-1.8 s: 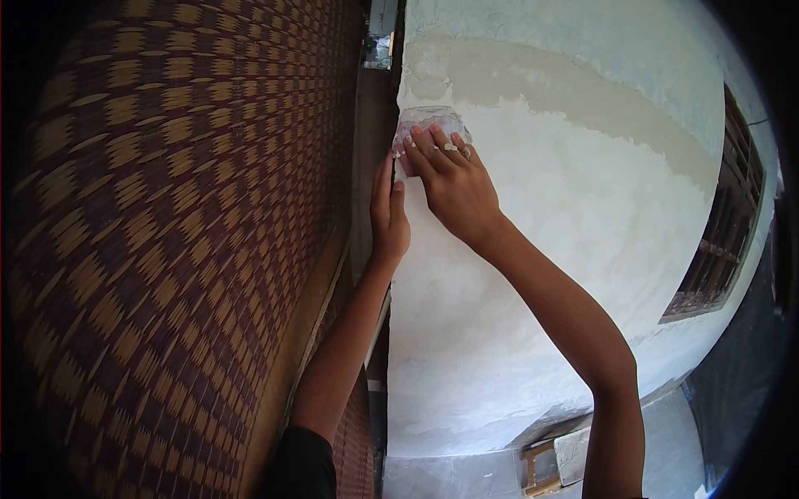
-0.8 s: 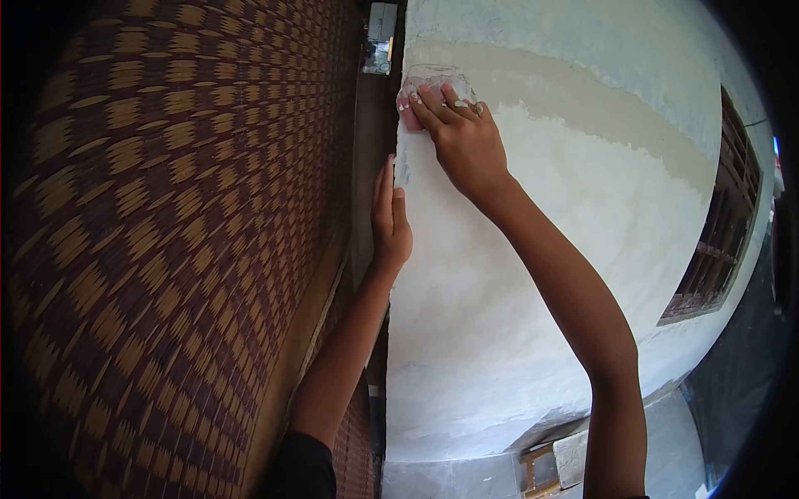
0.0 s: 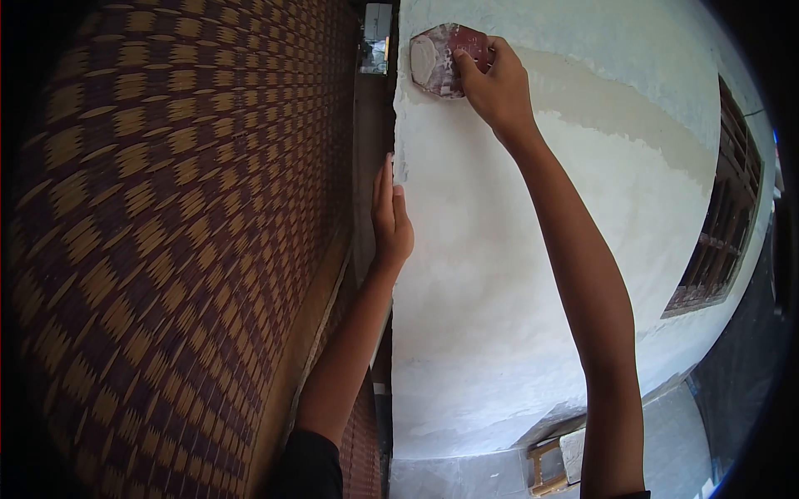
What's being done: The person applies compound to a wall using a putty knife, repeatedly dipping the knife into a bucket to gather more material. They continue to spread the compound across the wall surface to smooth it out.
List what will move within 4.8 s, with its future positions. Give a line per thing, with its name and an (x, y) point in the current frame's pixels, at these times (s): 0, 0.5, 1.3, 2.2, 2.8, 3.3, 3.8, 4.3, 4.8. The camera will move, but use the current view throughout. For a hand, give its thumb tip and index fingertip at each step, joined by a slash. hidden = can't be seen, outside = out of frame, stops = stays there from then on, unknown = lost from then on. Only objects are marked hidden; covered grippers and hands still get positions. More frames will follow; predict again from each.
red plastic putty scraper: (451, 60) (440, 59) (501, 72) (463, 84) (494, 83) (478, 85) (498, 86) (470, 84) (503, 83)
right hand: (459, 54)/(472, 46) (447, 49)/(463, 44) (511, 66)/(521, 62) (474, 78)/(486, 70) (504, 78)/(513, 72) (492, 78)/(503, 72) (510, 82)/(518, 79) (484, 80)/(496, 72) (508, 76)/(517, 72)

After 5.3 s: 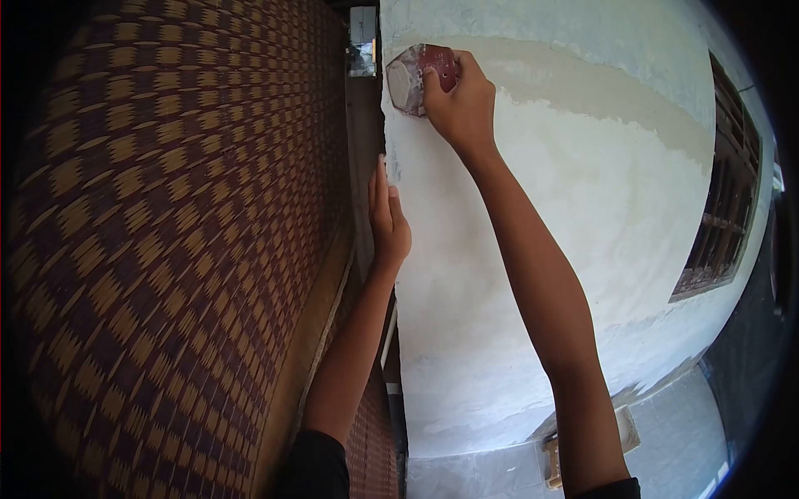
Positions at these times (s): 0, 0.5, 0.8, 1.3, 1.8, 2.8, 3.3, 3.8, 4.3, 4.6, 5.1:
red plastic putty scraper: (419, 79) (459, 71) (454, 72) (440, 76) (429, 78) (425, 53) (478, 55) (431, 71) (452, 72) (459, 74) (429, 83)
right hand: (435, 70)/(449, 58) (467, 66)/(479, 58) (461, 65)/(473, 56) (451, 68)/(465, 57) (440, 70)/(453, 57) (441, 43)/(455, 34) (488, 47)/(497, 44) (443, 64)/(450, 54) (460, 63)/(473, 54) (468, 66)/(477, 59) (442, 75)/(456, 64)

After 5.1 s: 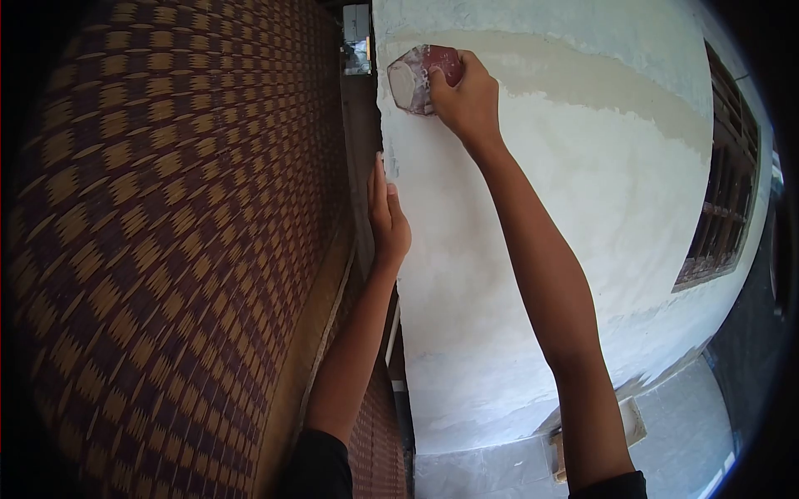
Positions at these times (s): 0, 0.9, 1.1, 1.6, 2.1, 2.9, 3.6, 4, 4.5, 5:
red plastic putty scraper: (423, 79) (485, 52) (421, 47) (453, 64) (488, 74) (411, 47) (548, 74) (466, 71) (431, 69) (642, 197)
left hand: (389, 184)/(380, 154) (390, 185)/(378, 153) (389, 186)/(380, 155) (390, 186)/(380, 152) (389, 188)/(380, 155) (389, 187)/(378, 154) (388, 188)/(376, 156) (386, 187)/(375, 155) (384, 186)/(373, 156) (430, 219)/(413, 192)
right hand: (436, 69)/(450, 58) (494, 44)/(503, 42) (432, 37)/(451, 27) (465, 58)/(481, 49) (497, 67)/(506, 61) (423, 39)/(439, 29) (560, 68)/(564, 68) (480, 66)/(494, 55) (445, 66)/(459, 54) (656, 197)/(652, 192)

